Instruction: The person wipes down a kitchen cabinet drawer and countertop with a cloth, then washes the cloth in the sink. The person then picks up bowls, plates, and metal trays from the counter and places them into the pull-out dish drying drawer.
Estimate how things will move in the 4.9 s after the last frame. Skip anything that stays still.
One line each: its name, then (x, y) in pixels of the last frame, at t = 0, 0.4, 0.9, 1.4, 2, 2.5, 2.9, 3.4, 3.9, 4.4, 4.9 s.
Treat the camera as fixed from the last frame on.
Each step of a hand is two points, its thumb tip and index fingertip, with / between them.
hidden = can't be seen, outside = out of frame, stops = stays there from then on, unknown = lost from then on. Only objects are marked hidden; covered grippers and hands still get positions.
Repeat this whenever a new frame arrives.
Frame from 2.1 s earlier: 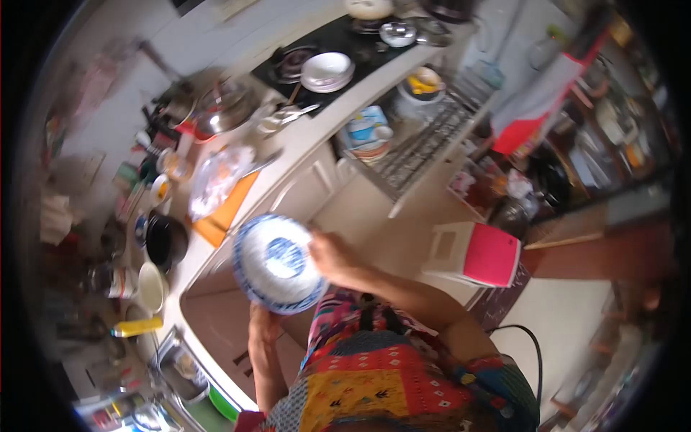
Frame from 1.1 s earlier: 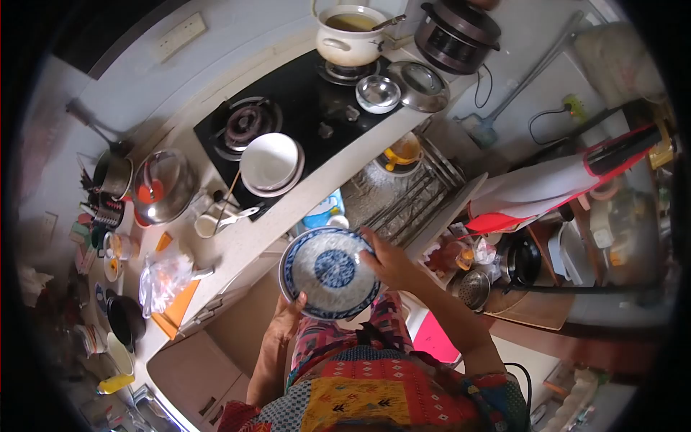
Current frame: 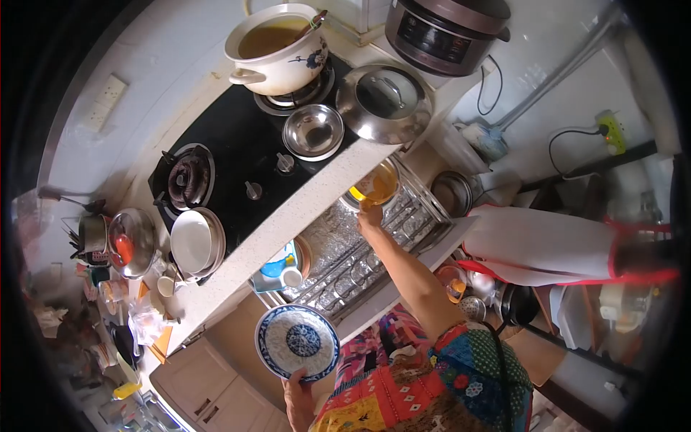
blue-and-white patterned bowl: (297, 343) (296, 335) (297, 336) (297, 325) (299, 327) (297, 334) (297, 333) (295, 337) (294, 335) (295, 338) (302, 337)
yellow strainer with handle: (377, 185) (406, 223) (413, 215) (417, 217) (408, 221) stops
wide white bowl: (368, 192) (368, 192) (368, 192) (368, 192) (369, 176) (370, 176) (412, 214) (422, 213) (414, 213) (389, 212) (422, 212)
left hand: (308, 377)/(291, 361) (299, 366)/(288, 348) (301, 367)/(289, 350) (300, 355)/(290, 340) (304, 359)/(291, 346) (304, 366)/(289, 352) (298, 365)/(287, 349) (299, 368)/(286, 352) (297, 368)/(286, 352) (298, 371)/(287, 355) (303, 369)/(295, 356)
right hand: (362, 201)/(363, 205) (403, 247)/(406, 253) (412, 227)/(414, 231) (413, 241)/(417, 240) (398, 189)/(404, 191) (390, 189)/(390, 191) (423, 218)/(422, 220) (427, 224)/(428, 223) (415, 230)/(418, 230) (392, 229)/(393, 229) (424, 225)/(422, 225)

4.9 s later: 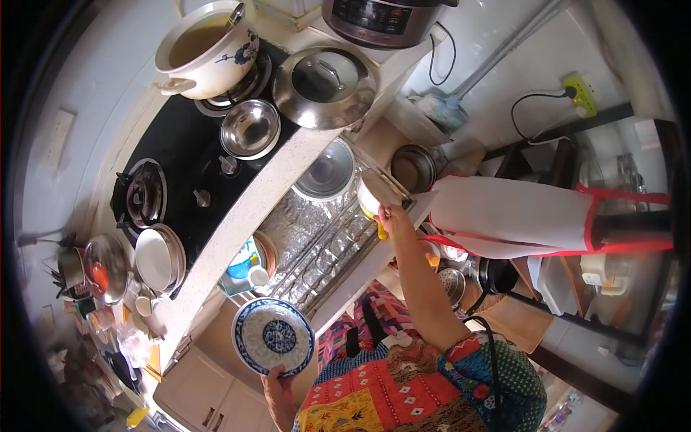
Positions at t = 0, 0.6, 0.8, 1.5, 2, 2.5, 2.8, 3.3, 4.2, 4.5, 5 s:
blue-and-white patterned bowl: (273, 337) (273, 338) (273, 340) (288, 302) (325, 231) (329, 169) stops
wide white bowl: (378, 193) (383, 193) (383, 193) (385, 195) (385, 195) (385, 195) (385, 195) (384, 193) (343, 224) (354, 220) (352, 221)
left hand: (280, 369)/(271, 357) (282, 369)/(269, 356) (281, 372)/(269, 357) (288, 334)/(286, 322) (312, 248)/(319, 251) (283, 293)/(287, 289) (280, 326)/(285, 323) (280, 327)/(281, 323) (272, 347)/(275, 342) (275, 349)/(278, 344) (277, 353)/(279, 347)
right hand: (384, 206)/(382, 206) (384, 208)/(387, 215) (379, 211)/(387, 216) (341, 239)/(338, 250) (351, 232)/(352, 237) (342, 179)/(344, 183) (340, 177)/(346, 182) (359, 207)/(372, 200) (344, 238)/(348, 229) (357, 233)/(358, 225) (358, 235)/(359, 233)

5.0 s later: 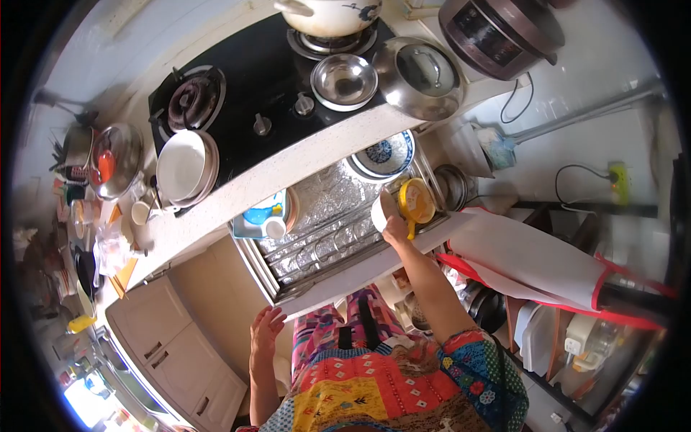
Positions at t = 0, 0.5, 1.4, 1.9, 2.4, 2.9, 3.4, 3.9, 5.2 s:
stack of white bowls: (187, 167) (187, 167) (188, 167) (200, 151) (87, 314) (102, 409) (98, 397) (159, 384) (277, 268)
left hand: (268, 311)/(271, 307) (219, 352)/(223, 343) (217, 397)/(219, 393) (202, 384)/(203, 379) (177, 410)/(177, 408) outside outside (166, 404)/(158, 385) (276, 267)/(268, 264)
right hand: (387, 227)/(388, 225) (346, 263)/(354, 256) (184, 167)/(209, 163) (209, 171)/(219, 156) (89, 321)/(83, 309) unknown

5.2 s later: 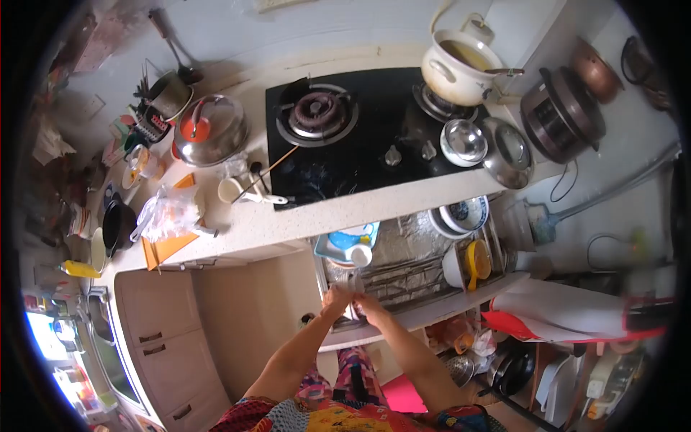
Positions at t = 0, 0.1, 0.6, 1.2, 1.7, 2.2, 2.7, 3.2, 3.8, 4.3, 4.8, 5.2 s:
small steel bowl: (464, 140) (464, 140) (464, 140) (462, 155) (324, 342) (290, 365) (293, 356) (266, 344) (237, 362) (253, 363) (332, 337) (381, 301)
small white bowl: (455, 159) (455, 159) (455, 159) (453, 179) (313, 367) (291, 359) (270, 350) (241, 344) hidden hidden (315, 340) (369, 300)
left hand: (354, 291)/(341, 289) (348, 293)/(338, 287) (305, 309)/(299, 301) (277, 320)/(275, 316) (290, 345)/(315, 324) (264, 360)/(285, 336) (237, 345)/(272, 335) (205, 337)/(240, 326) (213, 348)/(244, 341) (223, 348)/(256, 344) (279, 321)/(312, 322) (295, 312)/(302, 310)
right hand: (352, 295)/(348, 298) (350, 295)/(346, 298) (442, 216)/(427, 227) (469, 174)/(464, 176) (350, 348)/(351, 338) (322, 369)/(323, 345) (332, 365)/(337, 344) (292, 358)/(299, 331) (264, 369)/(244, 342) (254, 393)/(249, 376) (316, 361)/(325, 353) (382, 297)/(378, 296)

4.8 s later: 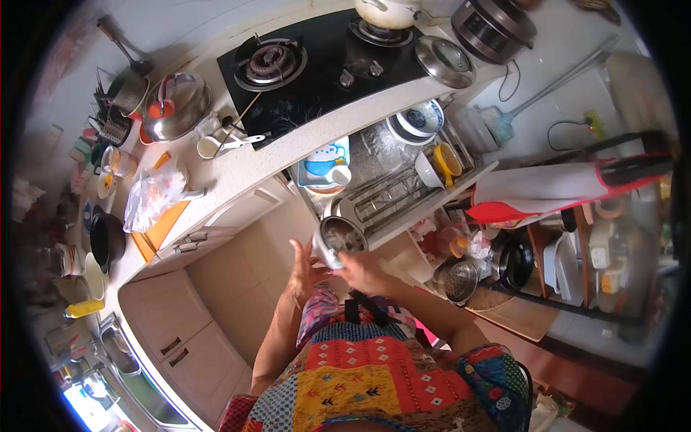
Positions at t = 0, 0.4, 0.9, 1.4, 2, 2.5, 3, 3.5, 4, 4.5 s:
small steel bowl: (342, 239) (374, 202) (353, 212) hidden hidden hidden hidden hidden hidden hidden
small white bowl: (327, 249) (361, 211) (346, 219) (353, 219) stops
rectangular metal tray: hidden hidden hidden (56, 260) (56, 260) (55, 260) (44, 296) (77, 378) (100, 378) (114, 378)
left hand: (290, 239)/(318, 237) (301, 229)/(305, 232) (271, 293)/(278, 290) (228, 362)/(233, 354) (204, 400)/(206, 394) (155, 394)/(157, 390) (139, 399)/(141, 394) (104, 391)/(104, 389) (112, 389)/(115, 391) (129, 394)/(131, 392)
right hand: (335, 272)/(341, 261) (372, 204)/(368, 206) (347, 226)/(354, 220) (347, 209)/(352, 203) (120, 301)/(126, 296) (56, 252)/(69, 251) (34, 278)/(35, 274) unknown

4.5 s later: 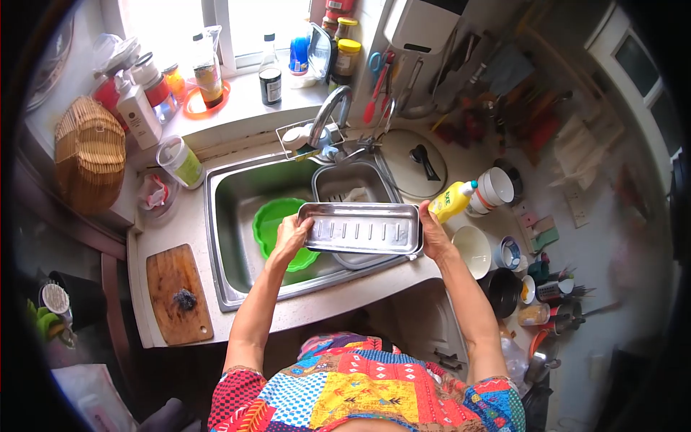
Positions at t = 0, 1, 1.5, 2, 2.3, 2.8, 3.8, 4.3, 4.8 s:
rectangular metal tray: (360, 228) (406, 193) (450, 189) (475, 309) (511, 430) outside outside outside outside
rectangular metal tray: hidden (211, 195) (207, 173) (333, 276) (440, 349) outside outside outside outside
left hand: (309, 217)/(307, 217) (166, 223)/(163, 218) (164, 202)/(165, 205) (424, 230)/(417, 210) (407, 357)/(400, 350) outside outside outside outside
right hand: (426, 203)/(399, 211) (460, 216)/(456, 202) (474, 238)/(477, 228) (490, 342)/(491, 335) outside outside outside outside outside

